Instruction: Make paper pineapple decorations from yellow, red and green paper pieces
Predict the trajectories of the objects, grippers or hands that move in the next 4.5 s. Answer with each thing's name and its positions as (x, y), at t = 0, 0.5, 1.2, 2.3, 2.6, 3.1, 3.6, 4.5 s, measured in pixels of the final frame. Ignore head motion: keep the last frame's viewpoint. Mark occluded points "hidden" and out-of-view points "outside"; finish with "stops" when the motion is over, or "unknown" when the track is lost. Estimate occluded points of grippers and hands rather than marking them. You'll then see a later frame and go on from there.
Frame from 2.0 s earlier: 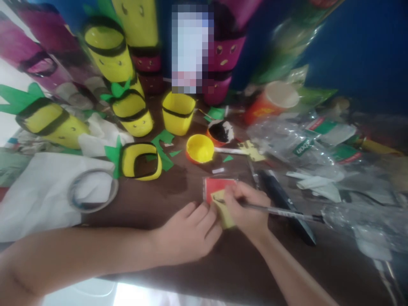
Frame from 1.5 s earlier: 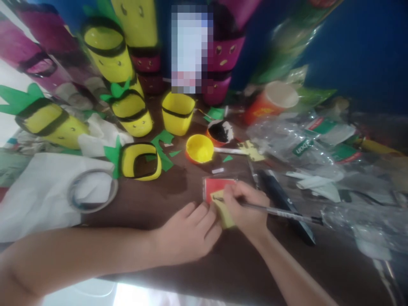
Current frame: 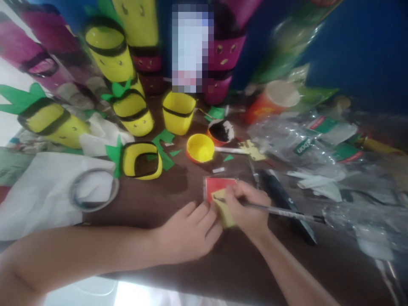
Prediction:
black ballpoint pen: (270, 209) (270, 210) (271, 211) (269, 209) (270, 210) (281, 217) (277, 211) (273, 207)

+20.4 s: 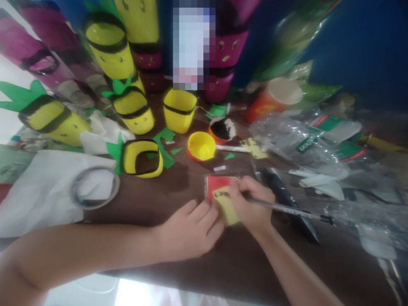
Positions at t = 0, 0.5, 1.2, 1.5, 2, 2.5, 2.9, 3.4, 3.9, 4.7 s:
black ballpoint pen: (275, 206) (275, 206) (274, 205) (274, 205) (275, 205) (276, 205) (277, 205) (283, 217) (277, 212) (271, 207)

